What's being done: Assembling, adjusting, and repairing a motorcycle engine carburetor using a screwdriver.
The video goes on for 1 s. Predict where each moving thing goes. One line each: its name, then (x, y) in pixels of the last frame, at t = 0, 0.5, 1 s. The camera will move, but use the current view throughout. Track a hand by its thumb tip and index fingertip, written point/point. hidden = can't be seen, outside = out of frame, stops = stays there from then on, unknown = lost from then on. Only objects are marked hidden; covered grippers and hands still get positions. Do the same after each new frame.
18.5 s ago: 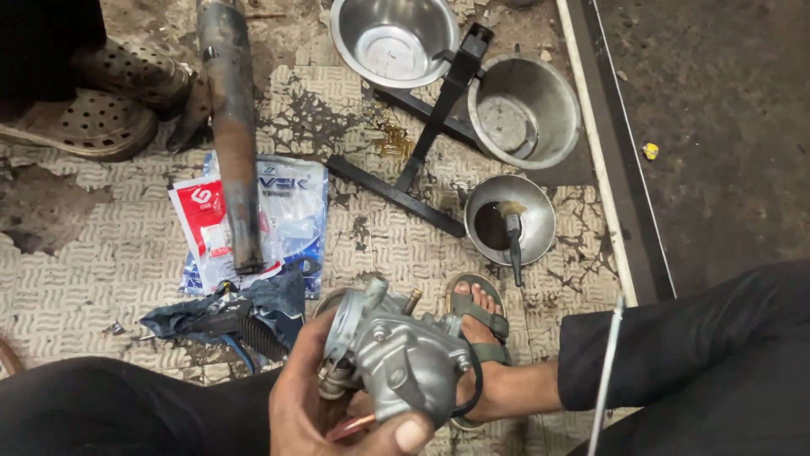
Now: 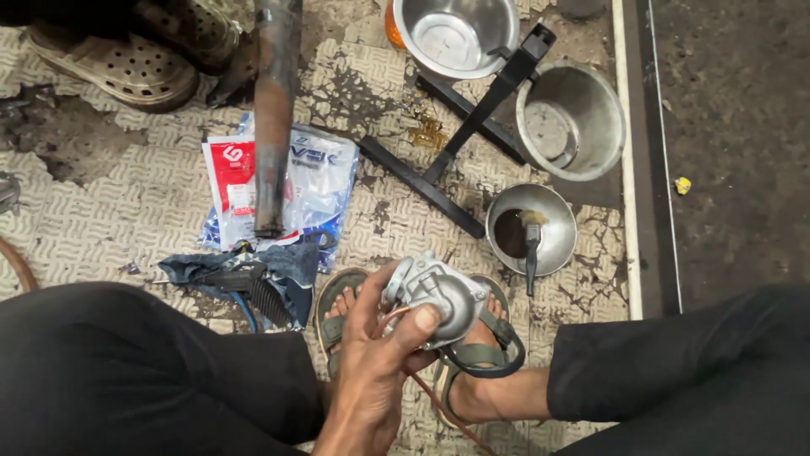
silver carburetor with hoses: (433, 300) (450, 320) (451, 322)
blue-handled screwdriver: hidden (604, 353) (523, 334)
left hand: (430, 308)/(399, 264) (442, 329)/(410, 271) (479, 340)/(428, 276)

